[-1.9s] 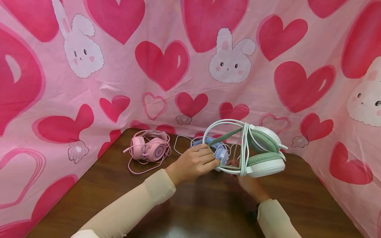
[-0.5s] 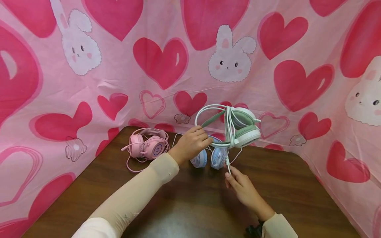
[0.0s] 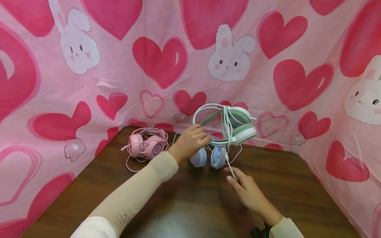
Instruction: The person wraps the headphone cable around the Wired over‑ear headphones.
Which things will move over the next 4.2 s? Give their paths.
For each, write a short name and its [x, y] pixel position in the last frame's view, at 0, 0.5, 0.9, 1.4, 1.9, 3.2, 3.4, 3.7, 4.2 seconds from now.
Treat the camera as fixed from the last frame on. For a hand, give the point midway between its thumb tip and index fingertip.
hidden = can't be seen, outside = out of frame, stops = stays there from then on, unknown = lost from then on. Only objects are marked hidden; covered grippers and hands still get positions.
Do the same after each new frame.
green and white headphones: [230, 126] [228, 128] [229, 136] [234, 152] [240, 169] [245, 195] stops
left hand: [209, 139] [207, 140] [208, 148] [210, 160] [210, 170] [209, 185] [209, 186] stops
right hand: [226, 176] [235, 180] [251, 174] [257, 166] [259, 166] [260, 166] [260, 166] [258, 169] [254, 170]

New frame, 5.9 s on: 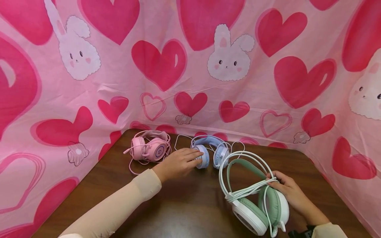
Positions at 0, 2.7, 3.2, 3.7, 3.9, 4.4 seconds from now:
green and white headphones: [254, 195] hidden [278, 165] stops
left hand: [199, 165] [195, 145] [195, 147] [195, 142] [194, 138] [192, 137]

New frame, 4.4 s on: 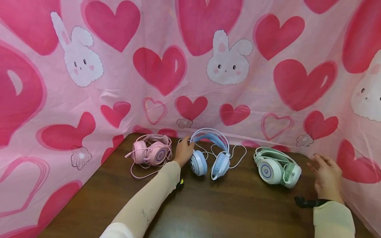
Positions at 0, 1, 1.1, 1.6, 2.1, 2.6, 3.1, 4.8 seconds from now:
light blue headphones: [210, 156] [214, 152] [216, 151] [218, 148] [212, 141] [220, 140] [237, 146] [268, 174]
left hand: [193, 140] [196, 132] [197, 132] [196, 129] [189, 124] [196, 126] [203, 141] [224, 182]
right hand: [317, 154] [259, 139] [256, 140] [247, 140] [235, 142] [244, 139] [267, 133] unknown

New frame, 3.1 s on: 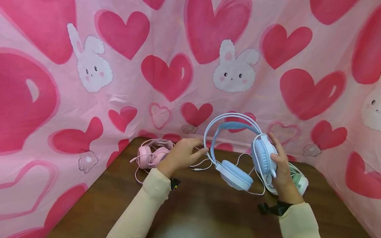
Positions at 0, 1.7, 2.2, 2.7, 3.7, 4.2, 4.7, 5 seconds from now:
light blue headphones: [242, 155] [274, 185] [282, 187] [273, 172] [240, 138] [232, 136] [225, 134] [219, 134]
left hand: [208, 148] [229, 191] [237, 202] [237, 196] [223, 164] [215, 158] [211, 153] [207, 153]

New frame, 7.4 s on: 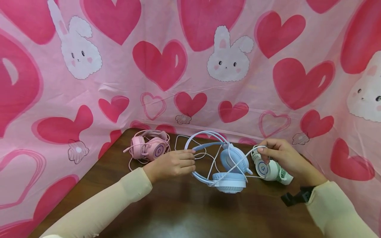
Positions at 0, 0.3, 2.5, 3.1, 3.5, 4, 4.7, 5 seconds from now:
light blue headphones: [221, 163] [224, 167] [242, 162] [242, 147] [240, 137] [234, 132] [224, 127] [218, 125]
left hand: [194, 168] [195, 172] [209, 173] [215, 164] [215, 157] [210, 148] [204, 143] [201, 141]
right hand: [260, 153] [258, 149] [237, 147] [221, 150] [219, 155] [219, 159] [217, 165] [220, 168]

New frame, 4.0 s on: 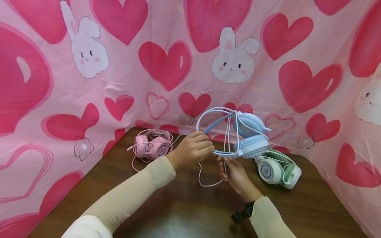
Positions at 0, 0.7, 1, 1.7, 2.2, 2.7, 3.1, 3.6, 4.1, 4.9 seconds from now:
light blue headphones: [237, 133] [227, 128] [221, 126] [211, 131] [212, 138] [216, 148] [221, 158] [227, 165] [231, 168] [235, 173]
left hand: [213, 149] [206, 144] [204, 141] [197, 143] [194, 149] [195, 157] [196, 162] [196, 167] [197, 171] [199, 173]
right hand: [222, 160] [219, 166] [222, 169] [229, 170] [244, 158] [259, 147] [261, 144] [261, 140] stops

